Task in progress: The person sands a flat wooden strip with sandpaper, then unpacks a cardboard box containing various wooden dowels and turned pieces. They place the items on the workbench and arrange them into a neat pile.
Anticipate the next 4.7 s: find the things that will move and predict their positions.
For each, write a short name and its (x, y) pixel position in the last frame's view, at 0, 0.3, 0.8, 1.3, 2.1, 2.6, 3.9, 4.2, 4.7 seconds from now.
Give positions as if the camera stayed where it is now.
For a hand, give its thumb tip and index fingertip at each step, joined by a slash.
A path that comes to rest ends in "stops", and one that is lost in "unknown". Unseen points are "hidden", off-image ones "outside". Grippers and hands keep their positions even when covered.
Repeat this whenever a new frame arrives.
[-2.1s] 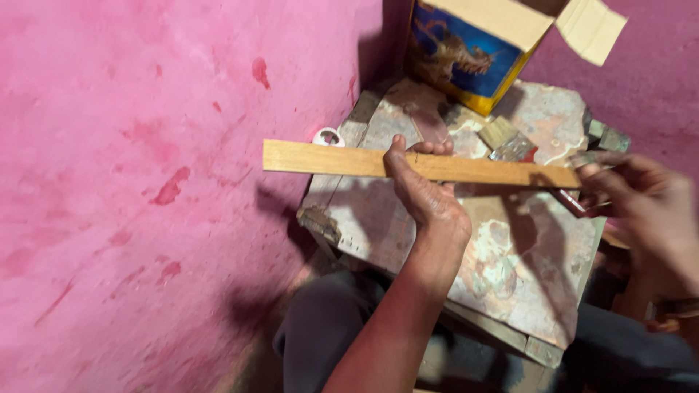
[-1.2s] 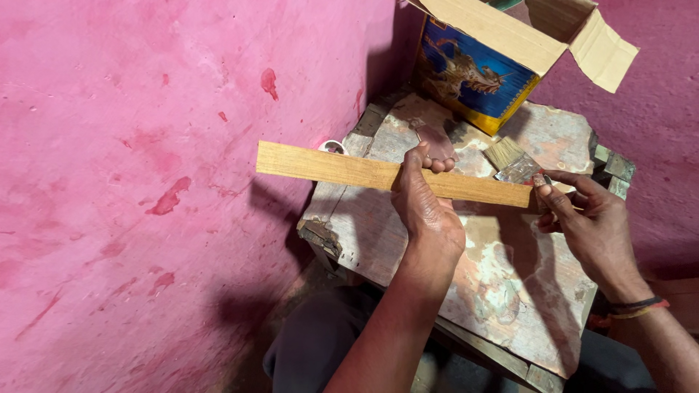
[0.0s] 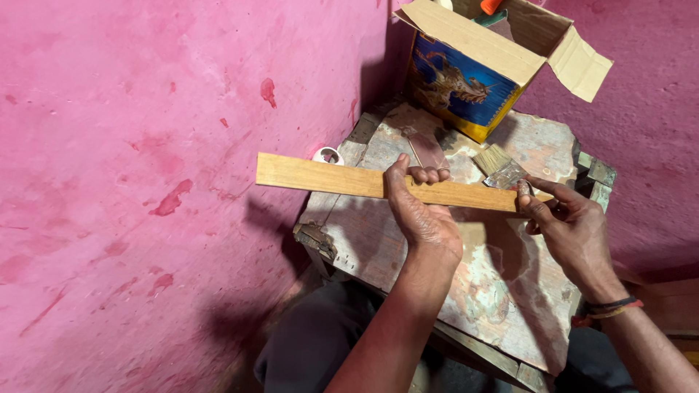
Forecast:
flat wooden strip: (421, 189) (418, 189) (421, 192) (423, 198) (426, 211) (465, 220) (469, 194) (455, 180) (446, 220)
small folded sandpaper piece: (525, 188) (524, 187) (528, 189) (503, 201) (557, 193) (551, 206) (614, 210) (562, 215) (621, 222)
red-handled paintbrush: (510, 178) (510, 178) (510, 178) (510, 178) (510, 178) (510, 178) (510, 178) (527, 188) (547, 179)
left hand: (399, 157)/(409, 172) (398, 159)/(406, 176) (403, 159)/(409, 179) (406, 163)/(414, 188) (397, 179)/(409, 199) (423, 219)/(416, 219) (454, 208)/(448, 196) (445, 196)/(436, 181) (441, 219)/(446, 214)
right hand: (525, 203)/(530, 184) (525, 203)/(529, 184) (527, 202)/(531, 183) (514, 211)/(513, 193) (554, 200)/(558, 184) (545, 213)/(551, 207) (611, 211)/(599, 214) (544, 220)/(566, 230) (601, 225)/(605, 234)

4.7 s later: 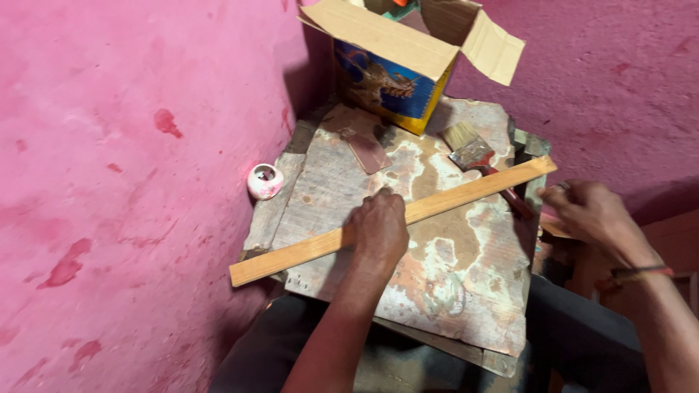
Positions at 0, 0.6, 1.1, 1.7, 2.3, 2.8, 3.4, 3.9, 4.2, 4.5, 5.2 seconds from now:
small folded sandpaper piece: (559, 189) (487, 171) (477, 188) (500, 170) (467, 193) (445, 207) (422, 219) (442, 215) (509, 174) (489, 179) (495, 180)
left hand: (391, 218)/(394, 212) (397, 220)/(399, 209) (397, 220)/(400, 211) (401, 222)/(402, 213) (405, 225)/(405, 213) (409, 224)/(409, 216) (403, 224)/(404, 215) (408, 228)/(407, 215) (407, 229)/(406, 215) (404, 224)/(405, 212) (403, 229)/(402, 220)
right hand: (541, 195)/(548, 202) (496, 180)/(499, 169) (478, 193)/(478, 184) (496, 172)/(495, 169) (464, 198)/(466, 194) (452, 209)/(451, 200) (435, 225)/(428, 215) (462, 216)/(461, 211) (507, 180)/(507, 177) (492, 186)/(488, 178) (493, 184)/(493, 181)

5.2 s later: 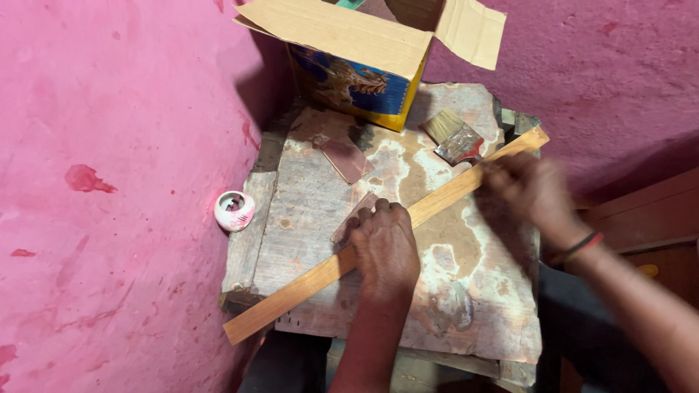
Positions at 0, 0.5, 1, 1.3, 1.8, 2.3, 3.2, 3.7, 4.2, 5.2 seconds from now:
flat wooden strip: (389, 230) (375, 239) (368, 249) (366, 253) (366, 247) (366, 245) (367, 242) (364, 244) (367, 241) (365, 246)
small folded sandpaper piece: (488, 167) (529, 153) (522, 168) (460, 215) (492, 187) (505, 172) (466, 186) (468, 184) (473, 181) (502, 173)
left hand: (396, 235)/(393, 223) (368, 245)/(365, 233) (384, 237)/(391, 229) (390, 242)/(393, 237) (392, 236)/(393, 231) (391, 235)/(393, 231) (393, 233)/(392, 222) stops
right hand: (487, 173)/(487, 169) (534, 160)/(534, 156) (518, 178)/(516, 178) (471, 215)/(468, 205) (495, 186)/(493, 182) (498, 183)/(494, 181) (473, 189)/(472, 182) (471, 191)/(471, 183) (475, 185)/(472, 179) (502, 181)/(503, 174)

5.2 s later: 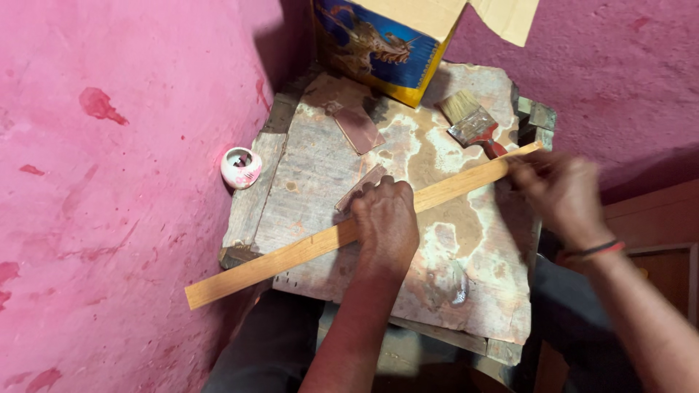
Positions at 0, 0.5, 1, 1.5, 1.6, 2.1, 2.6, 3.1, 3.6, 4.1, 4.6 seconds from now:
small folded sandpaper piece: (513, 160) (525, 161) (530, 156) (464, 232) (471, 232) (455, 255) (453, 209) (461, 187) (465, 179) hidden hidden
left hand: (401, 214)/(402, 202) (400, 217)/(401, 206) (397, 213)/(399, 204) (398, 212)/(400, 200) (398, 212)/(400, 198) (398, 211)/(399, 202) (396, 210)/(397, 199) (457, 205)/(451, 169) (455, 182)/(444, 187) (419, 185)/(405, 195) (398, 138)/(388, 138)
right hand: (513, 169)/(514, 162) (518, 170)/(518, 165) (527, 162)/(525, 154) (464, 237)/(479, 166) (470, 240)/(491, 166) (470, 249)/(472, 179) (457, 216)/(445, 200) (471, 192)/(454, 176) (485, 169)/(464, 172) (467, 182)/(460, 175) (420, 32)/(430, 20)

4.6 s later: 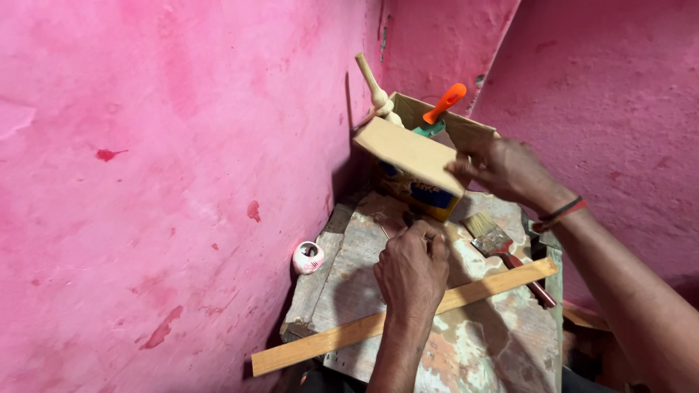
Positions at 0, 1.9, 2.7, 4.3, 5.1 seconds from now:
open cardboard box: (426, 158) (446, 187) (434, 187) (445, 188) (450, 222)
orange-handled file: (430, 117) (675, 299) (359, 249) (354, 254) (354, 254)
pale turned wooden spindle: (388, 112) (397, 186) (397, 187) hidden (532, 257)
left hand: (442, 241)/(434, 239) (395, 180)/(387, 176) (395, 184)/(380, 179) (400, 213)/(384, 190) (404, 234)/(396, 238)
right hand: (457, 169)/(464, 160) (693, 292)/(678, 290) (371, 279)/(382, 271) unknown

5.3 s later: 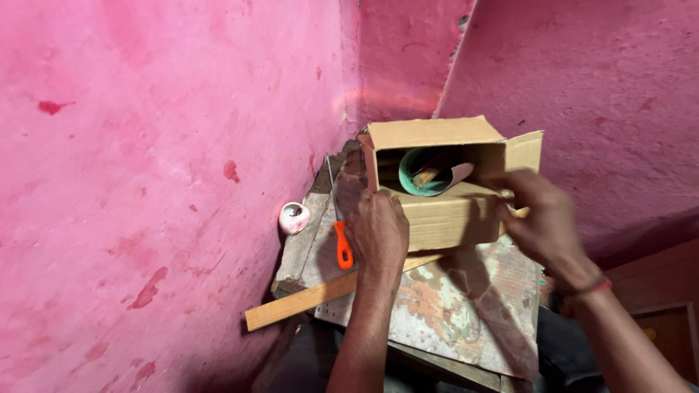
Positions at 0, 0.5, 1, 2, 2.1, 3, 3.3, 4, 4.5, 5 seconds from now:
open cardboard box: (437, 183) (441, 186) (440, 178) (439, 152) (439, 154) (443, 149) (442, 145) (441, 151) stops
curled brown sandpaper sheet with green back: (433, 172) (414, 175) (463, 175) (469, 225) (472, 229) (534, 207) (531, 208) (516, 203) (524, 196) (519, 200)
brown wooden dowel: (429, 172) (424, 184) (420, 177) (420, 225) (436, 228) stops
red utility knife: hidden hidden hidden (412, 240) (432, 241) stops
left hand: (397, 199)/(389, 205) (399, 202)/(392, 206) (399, 194)/(390, 193) (408, 193)/(384, 149) (405, 195)/(384, 152) (401, 191)/(388, 168) (399, 192)/(390, 173) (404, 197)/(389, 173) (404, 200)/(388, 179) (406, 198)/(390, 187)
right hand: (497, 207)/(488, 181) (432, 193)/(420, 174) (501, 215)/(489, 183) (455, 227)/(462, 233) (456, 227)/(475, 233) (541, 220)/(543, 203) (544, 230)/(541, 215) (516, 220)/(520, 219) (528, 215)/(569, 192) (531, 220)/(528, 214)

